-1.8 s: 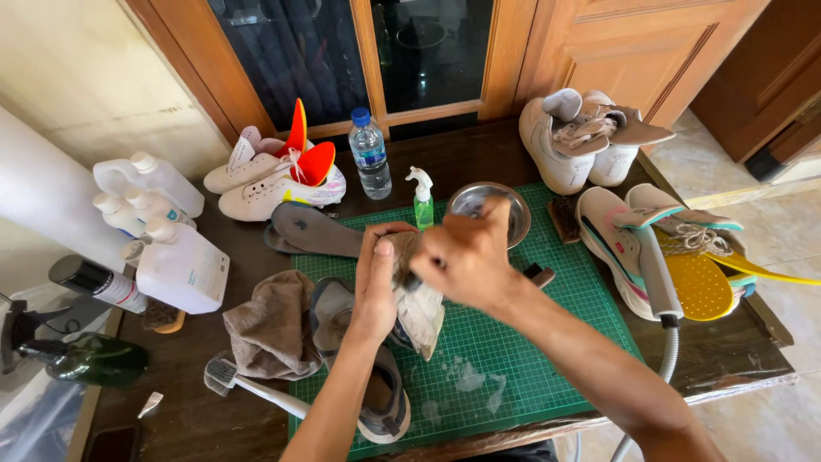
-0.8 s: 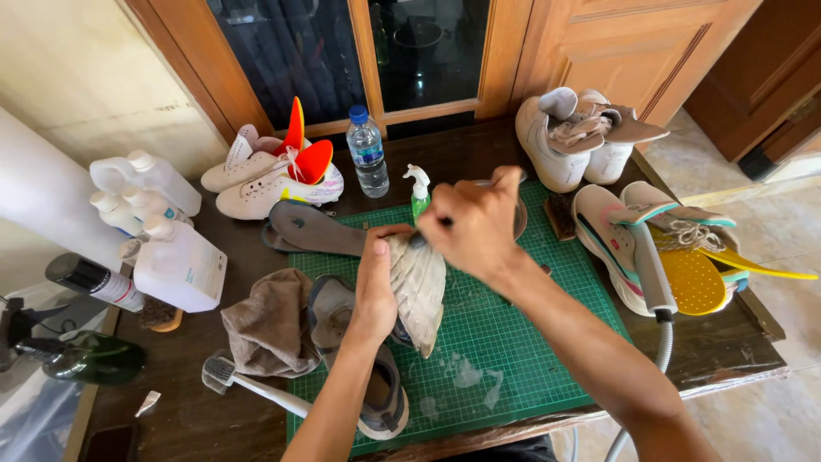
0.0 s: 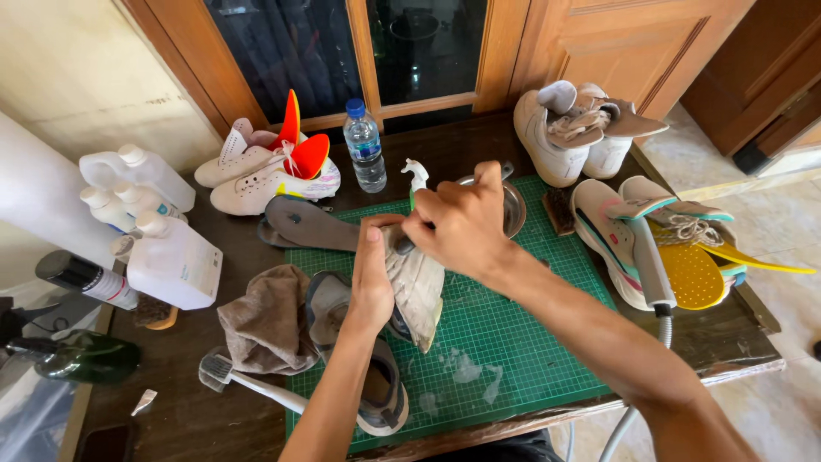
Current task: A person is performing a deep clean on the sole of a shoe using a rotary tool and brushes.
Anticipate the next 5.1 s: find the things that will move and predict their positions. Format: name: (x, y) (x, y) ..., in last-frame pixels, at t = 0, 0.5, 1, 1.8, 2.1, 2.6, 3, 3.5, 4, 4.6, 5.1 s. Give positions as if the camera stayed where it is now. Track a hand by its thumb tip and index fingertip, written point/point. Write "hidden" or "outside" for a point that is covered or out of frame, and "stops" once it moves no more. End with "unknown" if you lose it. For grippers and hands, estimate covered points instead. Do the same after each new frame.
small dark scrubbing brush: (428, 228) (428, 222) (436, 214) (443, 223) (445, 224) (449, 226) (447, 225) (448, 226) (455, 222) (454, 229) (438, 242)
left hand: (370, 231)/(406, 226) (369, 238)/(399, 208) (373, 235)/(407, 212) (397, 262)/(403, 208) (412, 264)/(394, 207) (404, 260)/(392, 212) (400, 256)/(398, 207) (435, 327)/(410, 214) (410, 265)/(418, 214) (434, 298)/(411, 210) (425, 280)/(418, 231)
right hand: (425, 206)/(434, 221) (423, 203)/(434, 223) (436, 195)/(444, 216) (444, 200)/(452, 221) (441, 204)/(452, 226) (446, 204)/(458, 230) (443, 204)/(456, 231) (444, 204)/(458, 232) (448, 200)/(463, 227) (448, 204)/(462, 234) (430, 213)/(447, 238)

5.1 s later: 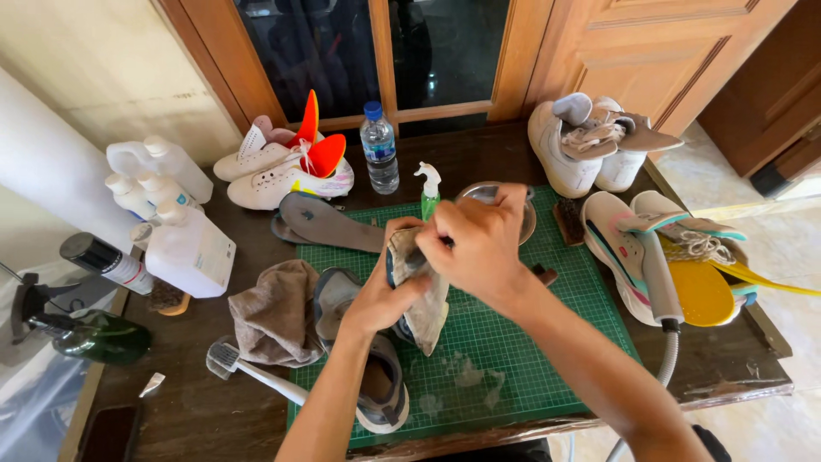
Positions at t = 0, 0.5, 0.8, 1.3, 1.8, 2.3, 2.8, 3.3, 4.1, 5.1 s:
small dark scrubbing brush: (445, 241) (452, 230) (469, 215) (460, 222) (457, 217) (451, 232) (453, 237) (459, 222) (467, 216) (450, 230)
left hand: (431, 278)/(427, 231) (430, 272)/(433, 225) (435, 270)/(439, 230) (430, 270)/(433, 226) (433, 268)/(434, 224) (431, 266)/(435, 224) (432, 261)/(437, 220) (433, 263)/(442, 230) (436, 265)/(444, 232) (433, 264)/(437, 234)
right hand: (439, 213)/(455, 238) (445, 216)/(458, 236) (457, 203)/(470, 223) (452, 205)/(466, 226) (449, 204)/(464, 223) (448, 208)/(461, 228) (446, 209)/(459, 229) (451, 208)/(465, 228) (462, 198)/(476, 223) (446, 209)/(460, 228)

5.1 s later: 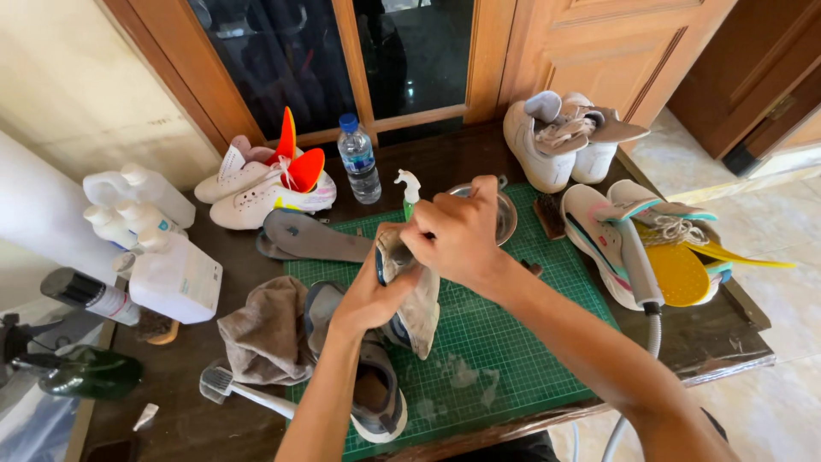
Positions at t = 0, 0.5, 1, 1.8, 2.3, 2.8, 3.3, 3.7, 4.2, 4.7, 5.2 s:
small dark scrubbing brush: (428, 236) (431, 242) (441, 222) (447, 215) (447, 214) (446, 215) (445, 236) (447, 227) (445, 228) (447, 227) (438, 238)
left hand: (415, 270)/(416, 241) (413, 274)/(417, 242) (414, 269)/(415, 232) (420, 279)/(408, 227) (419, 269)/(414, 224) (419, 270)/(416, 229) (395, 252)/(407, 218) (394, 249)/(391, 216) (403, 244)/(412, 214) (400, 244)/(414, 217) (402, 246)/(420, 225)
right hand: (423, 215)/(438, 233) (424, 218)/(442, 238) (430, 209)/(445, 230) (430, 208)/(445, 227) (429, 205)/(444, 225) (430, 208)/(445, 225) (439, 215)/(453, 241) (434, 216)/(444, 236) (430, 218)/(443, 236) (432, 218)/(445, 236) (422, 225)/(440, 244)

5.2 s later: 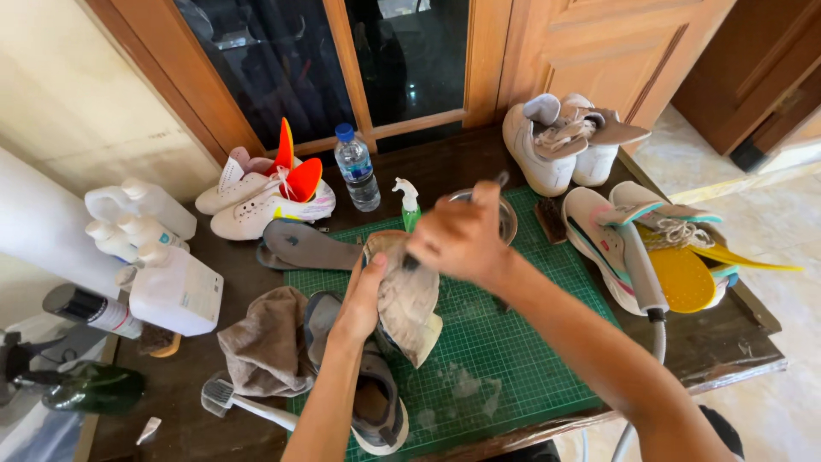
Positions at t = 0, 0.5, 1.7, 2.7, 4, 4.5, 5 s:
small dark scrubbing brush: (432, 246) (433, 233) (417, 252) (420, 250) (467, 239) (466, 260) (472, 260)
left hand: (395, 257)/(414, 233) (394, 260)/(406, 229) (382, 252)/(403, 222) (372, 250)/(406, 234) (391, 273)/(409, 235) (407, 290)/(410, 253) (418, 301)/(416, 257)
right hand: (416, 233)/(434, 252) (418, 234)/(433, 244) (404, 238)/(419, 259) (398, 239)/(422, 258) (452, 226)/(464, 251) (464, 233)/(472, 267) (461, 243)/(465, 269)

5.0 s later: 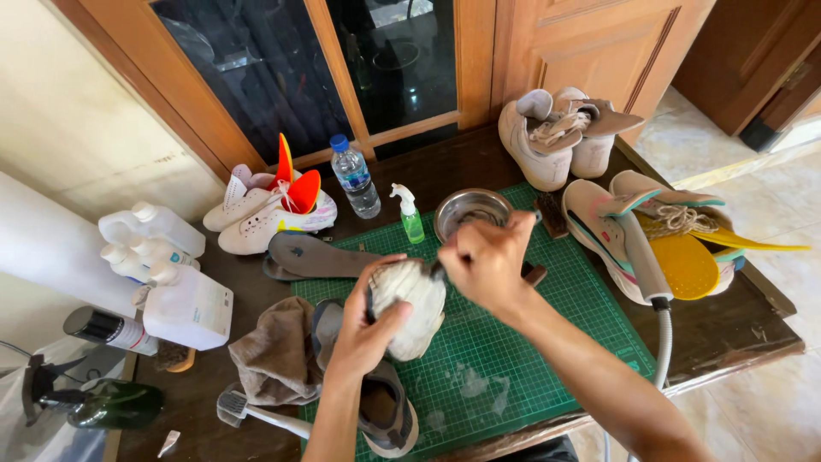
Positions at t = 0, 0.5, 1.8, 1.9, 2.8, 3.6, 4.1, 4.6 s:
small dark scrubbing brush: (464, 259) (468, 251) (447, 251) (446, 248) (437, 229) (417, 256) (433, 232) (438, 225)
left hand: (411, 302)/(407, 259) (410, 306)/(411, 277) (411, 300)/(402, 257) (412, 301)/(404, 258) (415, 295)/(407, 255) (411, 286)/(399, 246) (406, 285)/(395, 248) (401, 292)/(390, 252)
right hand: (452, 243)/(458, 268) (455, 236)/(467, 258) (426, 234)/(440, 256) (425, 235)/(439, 259) (419, 213)/(438, 236) (402, 227)/(418, 249) (413, 220)/(433, 242) (413, 221)/(430, 239)

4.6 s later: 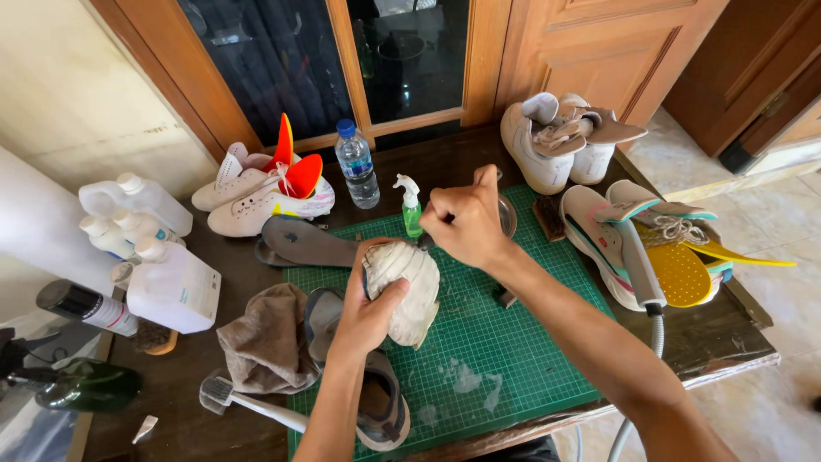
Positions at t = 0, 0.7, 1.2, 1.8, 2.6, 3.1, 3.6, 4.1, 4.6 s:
small dark scrubbing brush: (448, 219) (449, 224) (445, 222) (436, 259) (449, 229) (446, 228) (421, 249) (423, 245) (432, 231)
right hand: (423, 214)/(439, 233) (427, 212)/(445, 233) (425, 211)/(442, 234) (424, 235)/(441, 259) (429, 217)/(447, 242) (433, 212)/(453, 239) (408, 219)/(428, 237) (409, 219)/(429, 238) (414, 221)/(435, 244)

